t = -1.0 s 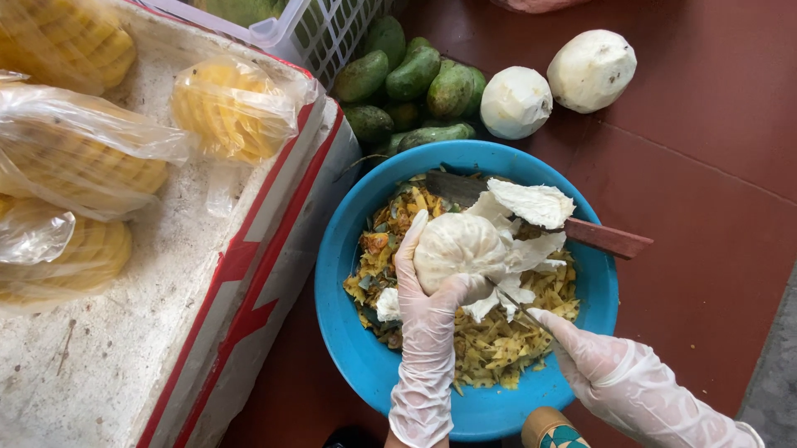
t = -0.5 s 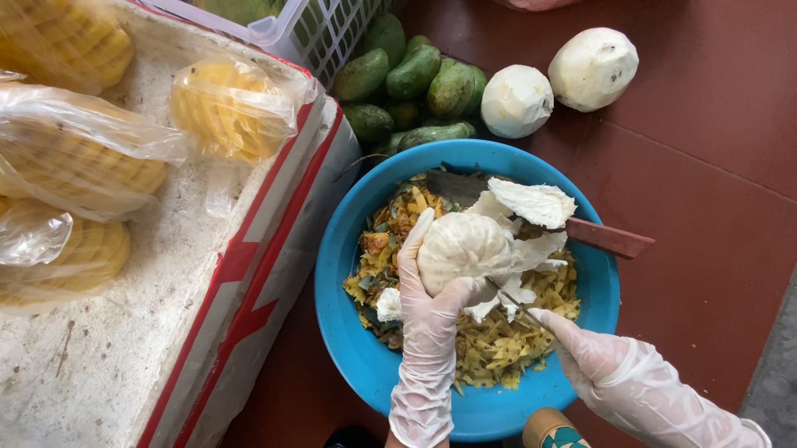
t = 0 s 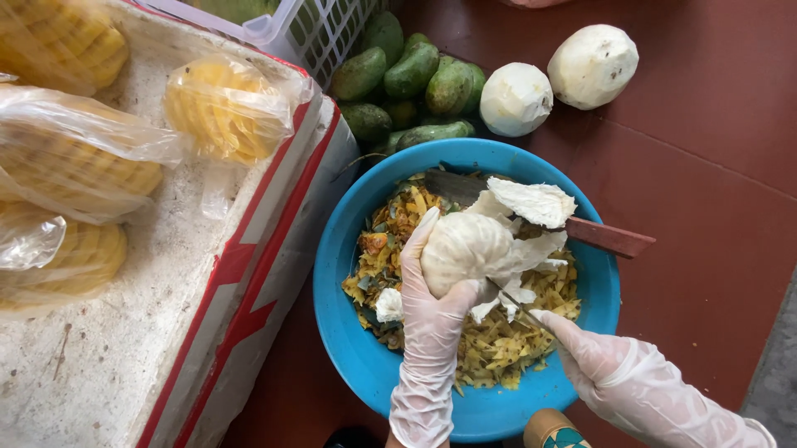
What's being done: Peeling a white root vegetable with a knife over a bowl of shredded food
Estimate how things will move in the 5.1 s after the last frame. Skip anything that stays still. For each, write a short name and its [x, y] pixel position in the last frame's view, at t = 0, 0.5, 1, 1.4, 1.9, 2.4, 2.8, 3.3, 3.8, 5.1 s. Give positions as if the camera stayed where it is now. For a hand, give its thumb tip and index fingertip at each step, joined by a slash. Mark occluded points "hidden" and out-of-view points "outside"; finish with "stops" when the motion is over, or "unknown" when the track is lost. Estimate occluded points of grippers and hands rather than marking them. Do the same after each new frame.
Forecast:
left hand: [473, 292]/[436, 218] [462, 282]/[443, 232] [485, 296]/[433, 220] [477, 297]/[435, 220] [486, 295]/[440, 229] [482, 294]/[439, 229] [482, 294]/[444, 235] [489, 301]/[437, 224] [476, 301]/[434, 230] [473, 295]/[435, 229]
right hand: [569, 356]/[543, 316] [561, 355]/[540, 310] [566, 350]/[548, 315] [565, 347]/[545, 311] [556, 347]/[536, 306] [561, 352]/[541, 311] [562, 351]/[535, 311] [560, 353]/[536, 313] [552, 349]/[536, 314] [560, 359]/[537, 319]

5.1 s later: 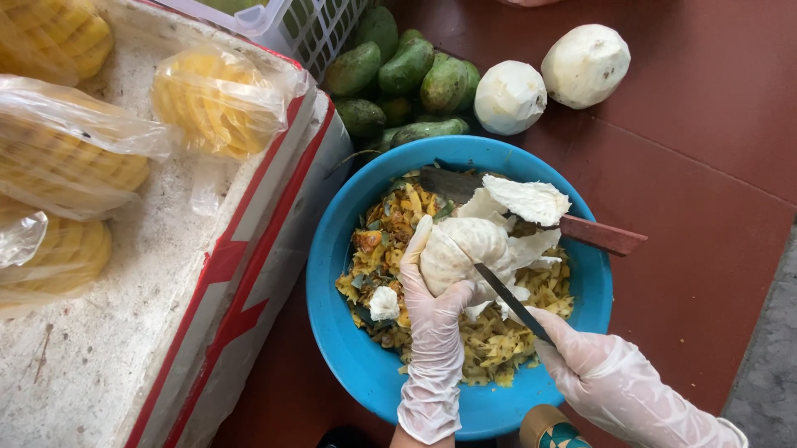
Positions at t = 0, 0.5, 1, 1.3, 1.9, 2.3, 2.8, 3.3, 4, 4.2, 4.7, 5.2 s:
round white pith-covered fruit: [463, 258] [465, 259] [457, 262] [454, 263] [458, 262] [456, 262] [454, 259] [473, 263] [461, 265] [475, 266] [502, 287] [516, 305]
narrow dark-bladed knife: [542, 333] [536, 328] [563, 328] [550, 334] [538, 328] [531, 319] [525, 313] [540, 310] [544, 298] [575, 332] stops
left hand: [467, 293]/[429, 226] [483, 293]/[440, 227] [457, 295]/[422, 227] [449, 291]/[421, 228] [467, 293]/[430, 228] [465, 289]/[423, 229] [468, 289]/[420, 225] [485, 302]/[467, 239] [449, 286]/[427, 241] [469, 298]/[438, 227] [516, 310]/[481, 241] [517, 327]/[497, 259]
right hand: [551, 355]/[529, 316] [546, 349]/[530, 315] [568, 348]/[546, 320] [574, 360]/[551, 325] [555, 355]/[536, 320] [553, 343]/[524, 303] [547, 335]/[522, 296] [553, 321]/[538, 311] [544, 315]/[547, 268] [510, 297]/[497, 216] [516, 313]/[489, 241] [537, 317]/[496, 260]

